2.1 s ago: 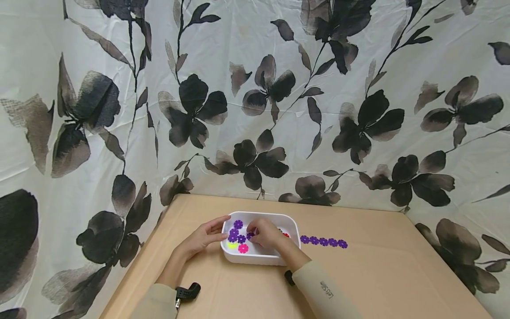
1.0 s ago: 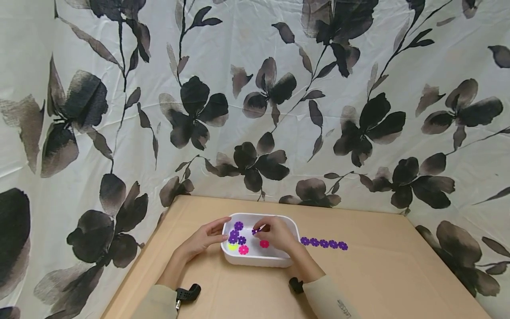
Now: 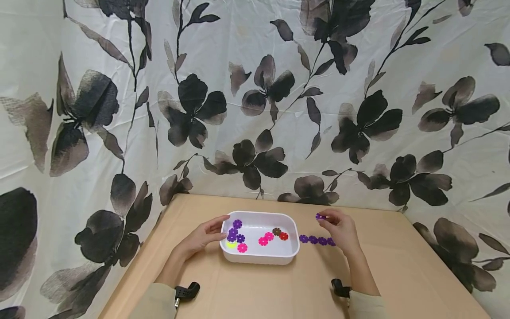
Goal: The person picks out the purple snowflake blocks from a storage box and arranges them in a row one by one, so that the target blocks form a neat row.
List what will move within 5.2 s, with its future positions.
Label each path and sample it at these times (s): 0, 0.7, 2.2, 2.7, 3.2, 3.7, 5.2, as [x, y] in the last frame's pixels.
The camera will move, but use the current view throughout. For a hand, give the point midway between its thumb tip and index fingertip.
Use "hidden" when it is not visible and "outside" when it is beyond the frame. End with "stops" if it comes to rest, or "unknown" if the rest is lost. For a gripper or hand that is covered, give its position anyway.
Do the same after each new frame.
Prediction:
purple snowflake block: [319, 216] [345, 229] [350, 243] stops
right hand: [319, 218] [345, 229] [352, 243] [332, 220] [279, 223] [247, 232] [235, 239]

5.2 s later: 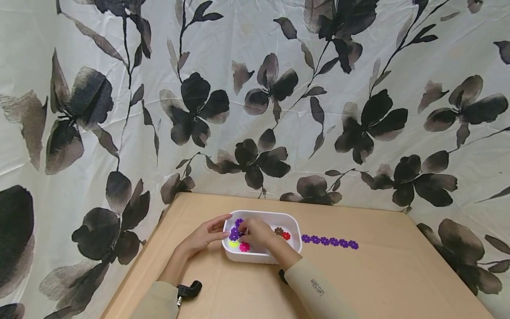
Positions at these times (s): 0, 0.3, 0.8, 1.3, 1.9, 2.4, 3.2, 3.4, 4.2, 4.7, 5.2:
purple snowflake block: [242, 236] [243, 236] [246, 234] [249, 230] [278, 222] [316, 216] [357, 228] [360, 233] [363, 244] stops
right hand: [237, 238] [239, 239] [242, 239] [245, 232] [277, 224] [316, 217] [358, 230] [362, 235] [365, 245] stops

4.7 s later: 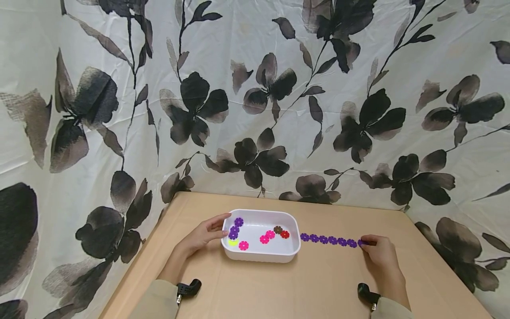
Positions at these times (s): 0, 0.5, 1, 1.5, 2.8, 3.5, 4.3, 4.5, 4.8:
purple snowflake block: [239, 222] [239, 222] [239, 222] [239, 222] [239, 222] [244, 230] [246, 232] stops
right hand: [364, 243] [363, 244] [361, 238] [312, 216] [239, 227] [240, 231] [243, 235] stops

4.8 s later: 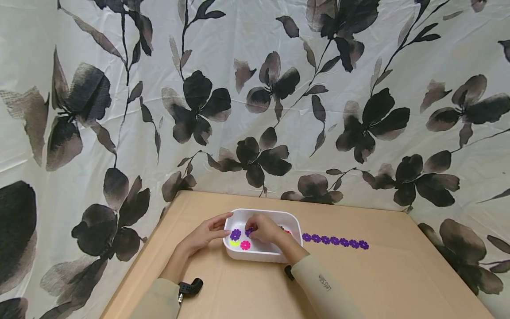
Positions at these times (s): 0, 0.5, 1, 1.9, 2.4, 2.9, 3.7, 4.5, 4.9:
purple snowflake block: [249, 231] [253, 226] [275, 222] [344, 218] [364, 229] [376, 237] [373, 245] hidden hidden
right hand: [245, 235] [248, 230] [272, 225] [346, 218] [367, 230] [380, 239] [377, 246] [365, 229] [339, 216]

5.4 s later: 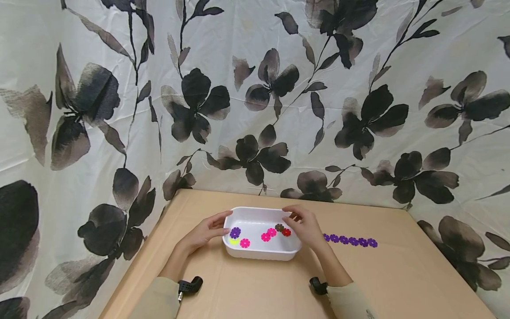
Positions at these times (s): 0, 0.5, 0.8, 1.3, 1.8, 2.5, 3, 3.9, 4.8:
purple snowflake block: [235, 233] [235, 233] [235, 233] [235, 233] [235, 233] [235, 233] [236, 232] [248, 227] [299, 211]
right hand: [282, 216] [250, 221] [242, 222] [235, 226] [230, 233] [232, 236] [232, 237] [245, 230] [299, 213]

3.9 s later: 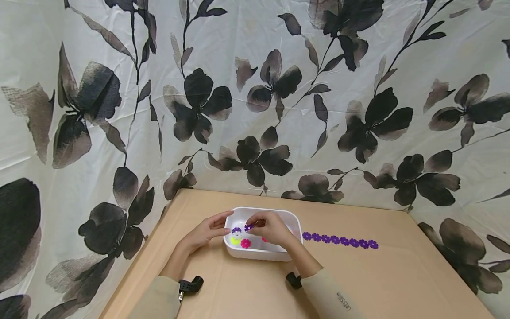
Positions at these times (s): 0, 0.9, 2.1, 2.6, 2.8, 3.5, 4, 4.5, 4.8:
purple snowflake block: [248, 228] [299, 213] [373, 220] [382, 230] [381, 235] [382, 239] stops
right hand: [245, 230] [299, 214] [376, 221] [384, 233] [383, 236] [386, 239] [385, 239] [385, 230] [366, 217]

